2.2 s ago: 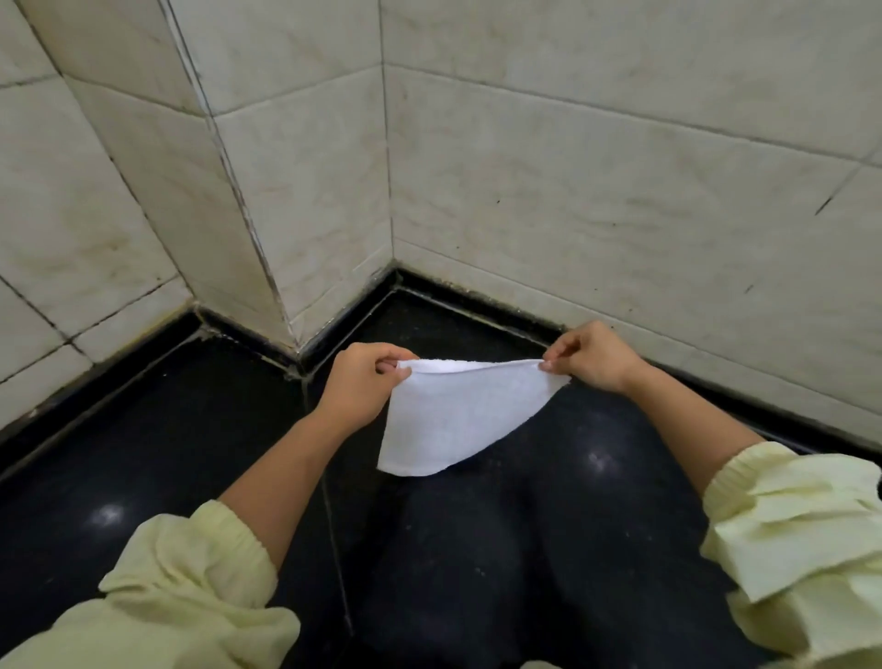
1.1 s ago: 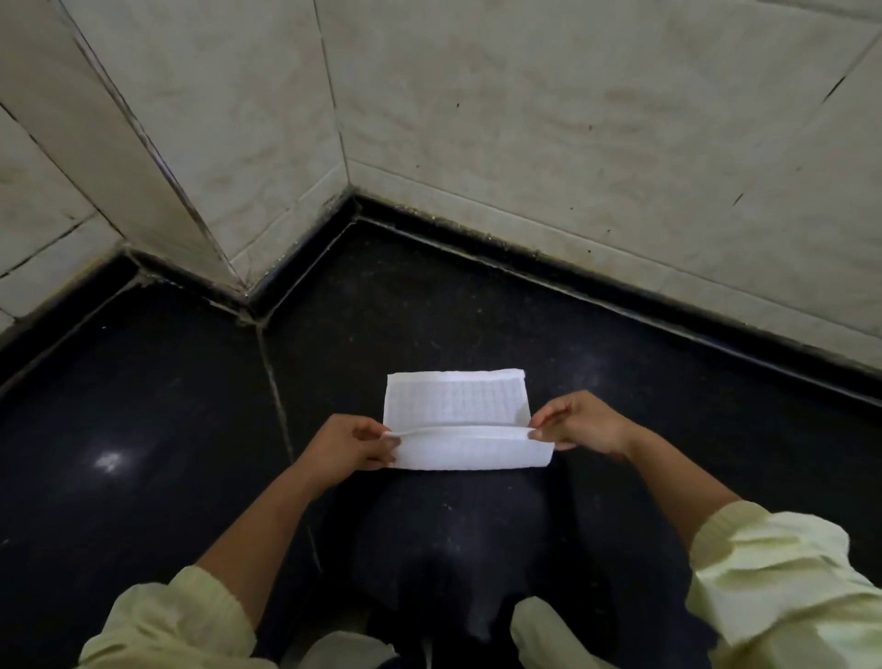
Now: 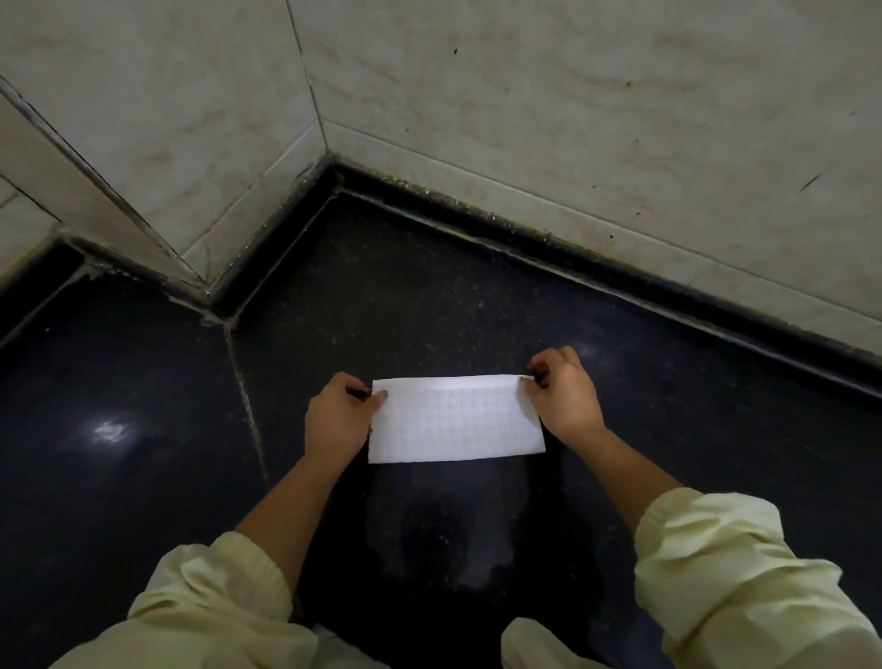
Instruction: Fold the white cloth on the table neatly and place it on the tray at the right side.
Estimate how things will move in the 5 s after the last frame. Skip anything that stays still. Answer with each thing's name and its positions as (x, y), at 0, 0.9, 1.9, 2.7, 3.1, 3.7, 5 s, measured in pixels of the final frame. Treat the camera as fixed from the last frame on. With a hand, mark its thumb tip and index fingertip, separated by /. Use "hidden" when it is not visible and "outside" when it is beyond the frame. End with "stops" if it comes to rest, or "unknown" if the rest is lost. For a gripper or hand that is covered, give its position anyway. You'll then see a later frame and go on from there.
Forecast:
white cloth: (456, 418) (454, 422) (403, 419) (401, 428) (413, 424) (419, 426) outside
left hand: (383, 389)/(364, 388) (396, 455)/(381, 442) (370, 449)/(377, 425) (363, 442)/(373, 428) (378, 437)/(368, 408) (393, 420)/(403, 422) outside
right hand: (528, 376)/(531, 368) (522, 446)/(535, 457) (412, 426)/(413, 420) (419, 413)/(407, 417) (451, 415)/(453, 414) (426, 408)/(426, 397) outside

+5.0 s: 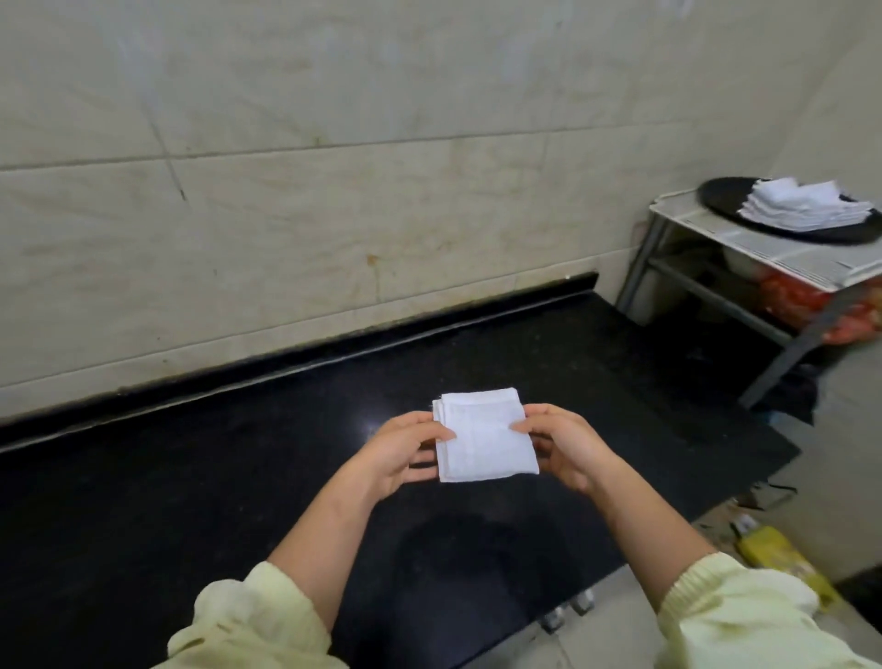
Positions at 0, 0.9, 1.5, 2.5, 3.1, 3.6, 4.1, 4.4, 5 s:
white cloth: (484, 436) (802, 265) (871, 177) (849, 187) (853, 187) (853, 187) hidden hidden hidden
left hand: (452, 436)/(453, 421) (765, 265)/(761, 254) (838, 181)/(830, 173) (825, 197)/(801, 182) (804, 169)/(790, 166) (685, 258)/(664, 258) (535, 432)/(495, 429) (374, 568)/(319, 578) outside
right hand: (513, 430)/(508, 415) (818, 269)/(811, 255) (873, 181)/(867, 173) (848, 195)/(848, 188) (833, 165)/(834, 160) (717, 240)/(702, 235) (563, 389)/(536, 364) (419, 500)/(385, 470) outside

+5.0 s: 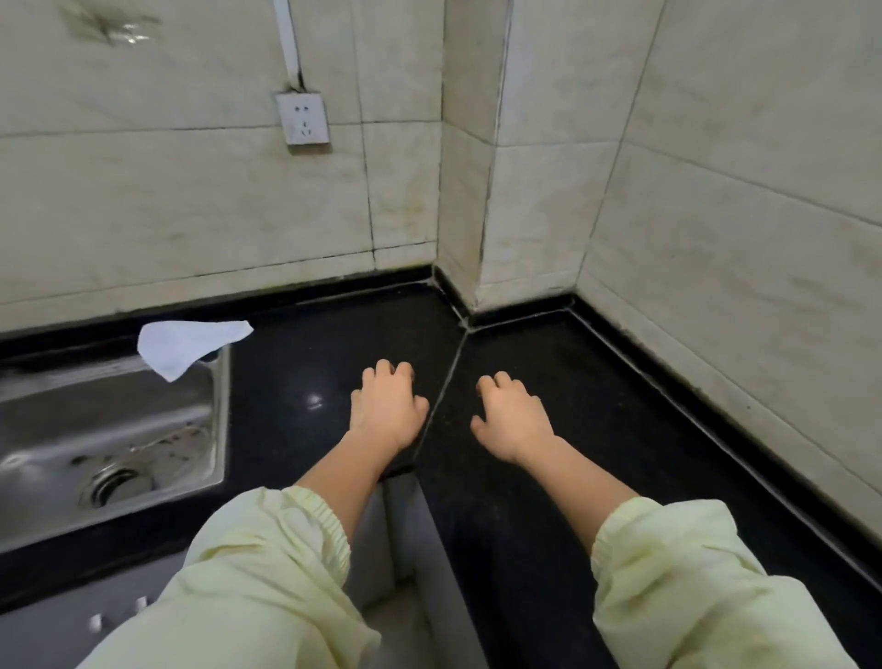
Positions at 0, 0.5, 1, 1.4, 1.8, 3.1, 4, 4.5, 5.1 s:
white cloth: (183, 345) (183, 345) (183, 345) (183, 345) (180, 340) (427, 319) (445, 387) (453, 391) (454, 395)
left hand: (418, 392)/(408, 372) (273, 345)/(266, 336) (198, 348)/(194, 342) (203, 349)/(199, 338) (198, 345)/(199, 337) (385, 281)/(394, 282) (394, 384)/(399, 384) (413, 361)/(417, 348) (412, 363)/(410, 351)
right hand: (471, 414)/(481, 385) (322, 347)/(329, 328) (247, 340)/(253, 331) (232, 334)/(226, 324) (225, 328)/(225, 330) (473, 294)/(469, 293) (491, 400)/(491, 404) (501, 385)/(503, 392) (505, 377)/(513, 389)

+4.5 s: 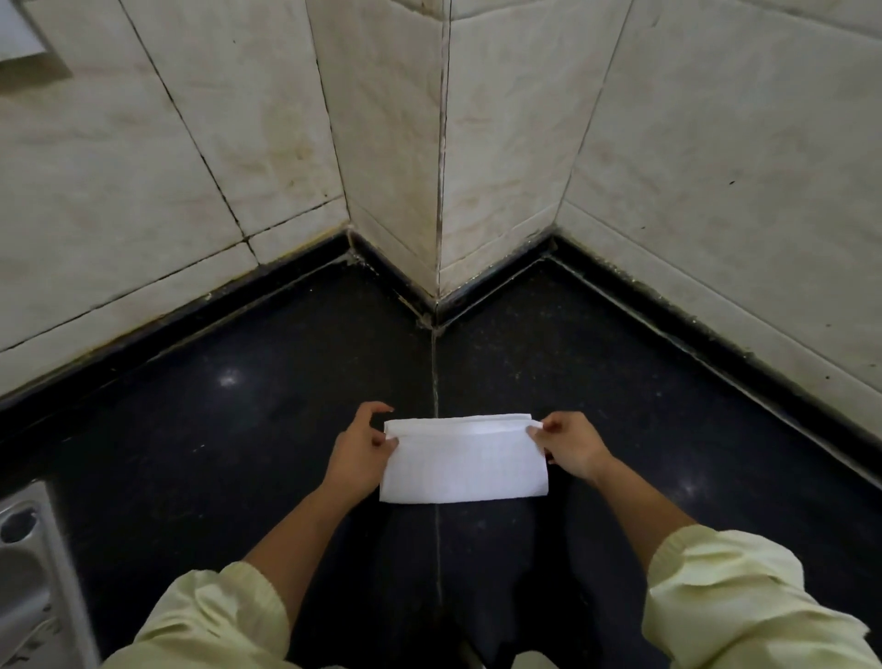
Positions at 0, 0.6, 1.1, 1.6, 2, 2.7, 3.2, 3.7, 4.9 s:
white cloth: (463, 459) (461, 454) (461, 453) (460, 455) (457, 454) (414, 452) (416, 457) (421, 458) (678, 567)
left hand: (393, 436)/(390, 408) (388, 430)/(377, 405) (403, 456)/(380, 440) (404, 477)/(385, 452) (398, 478)/(386, 455) (380, 463)/(386, 459) (385, 448)/(382, 462) (381, 471)/(379, 443) (640, 545)/(648, 526)
right hand: (528, 430)/(536, 444) (527, 410)/(537, 420) (531, 448)/(554, 459) (524, 474)/(537, 476) (521, 451)/(526, 457) (407, 468)/(412, 461) (424, 451)/(413, 450) (443, 457)/(450, 454) (736, 593)/(700, 561)

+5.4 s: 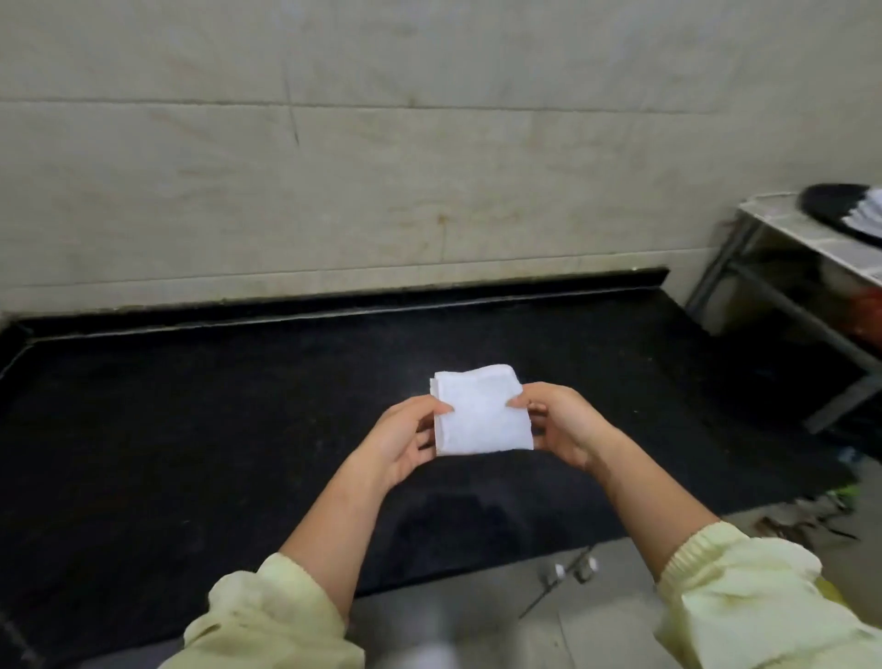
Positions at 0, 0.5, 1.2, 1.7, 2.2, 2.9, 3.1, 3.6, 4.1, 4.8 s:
white cloth: (481, 411) (801, 385) outside outside outside outside outside outside hidden hidden
left hand: (452, 413)/(455, 401) (760, 376)/(756, 363) outside outside outside outside outside (760, 234)/(751, 236) (562, 367)/(546, 368) outside
right hand: (511, 407)/(501, 400) (833, 390)/(825, 379) outside outside outside outside outside (807, 227)/(793, 228) (594, 347)/(576, 330) outside

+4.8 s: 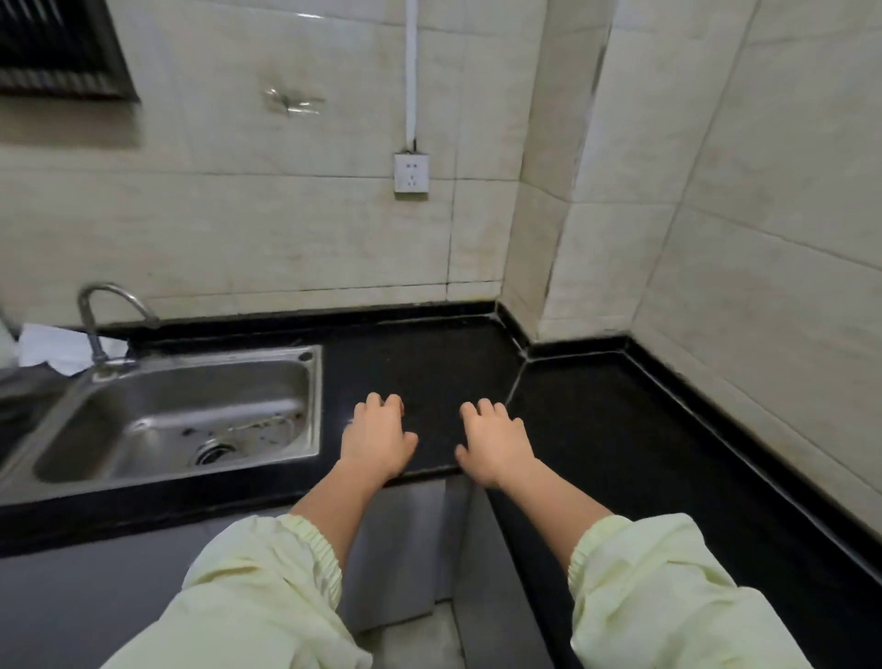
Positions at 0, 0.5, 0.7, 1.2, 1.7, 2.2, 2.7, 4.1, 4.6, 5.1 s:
white cloth: (63, 348) (63, 348) (63, 348) (63, 348) (63, 348) (62, 343) (43, 335) (316, 352) (461, 348) (511, 324)
left hand: (410, 428)/(400, 406) (251, 373)/(236, 362) (189, 371)/(181, 362) (43, 359)/(43, 357) (10, 368)/(9, 362) (37, 358)/(40, 353) (17, 339)/(20, 340) (302, 320)/(296, 321) (446, 310)/(443, 317) (487, 302)/(490, 299)
right hand: (457, 442)/(466, 412) (292, 374)/(296, 353) (232, 372)/(238, 351) (97, 353)/(101, 345) (47, 365)/(48, 355) (67, 358)/(79, 349) (57, 351)/(62, 344) (348, 331)/(352, 338) (499, 335)/(500, 342) (556, 321)/(555, 329)

